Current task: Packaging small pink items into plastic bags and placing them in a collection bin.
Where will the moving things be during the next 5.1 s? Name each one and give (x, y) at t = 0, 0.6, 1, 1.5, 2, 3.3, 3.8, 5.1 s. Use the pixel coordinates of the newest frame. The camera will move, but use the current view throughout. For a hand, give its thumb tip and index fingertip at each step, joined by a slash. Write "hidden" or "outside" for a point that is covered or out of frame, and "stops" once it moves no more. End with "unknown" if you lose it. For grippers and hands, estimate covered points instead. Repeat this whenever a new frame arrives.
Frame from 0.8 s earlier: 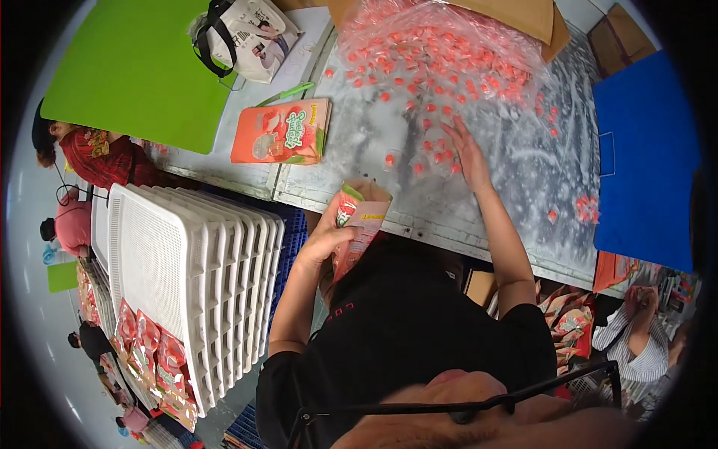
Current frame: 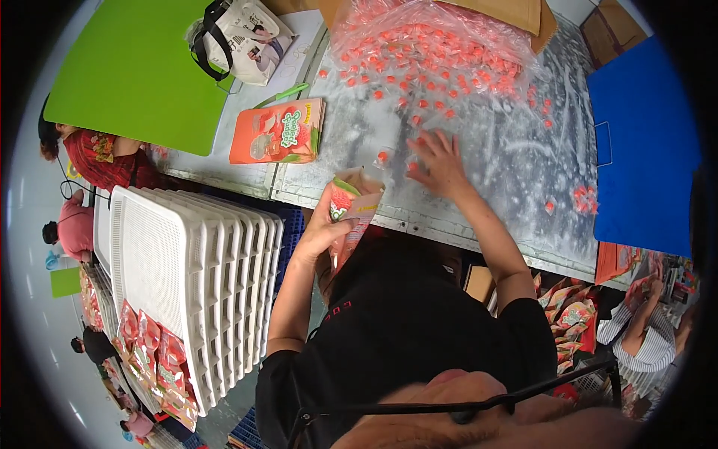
pink printed candy pouch: (353, 213) (374, 192) (373, 190) (351, 189) (334, 191) (360, 176) (350, 176) (346, 185)
handful of pink wrapped candies: (424, 159) (423, 152) (397, 177) hidden hidden hidden hidden hidden
handful of pink wrapped candies: (432, 111) (432, 111) (432, 111) (432, 108) (412, 135) (383, 154) hidden hidden
handful of pink wrapped candies: hidden hidden hidden hidden hidden (407, 83) (416, 79) (410, 152)
left hand: (352, 223)/(346, 178) (378, 212)/(376, 166) (387, 209)/(380, 163) (360, 204)/(329, 160) (343, 206)/(311, 167) (376, 193)/(355, 149) (361, 191)/(327, 149) (355, 200)/(325, 158)
right hand: (418, 165)/(416, 143) (419, 142)/(415, 138) (397, 160)/(388, 155) (416, 115)/(421, 101) (392, 112)/(388, 109) (394, 127)/(377, 131) (398, 87)/(402, 73) (401, 161)/(398, 142)

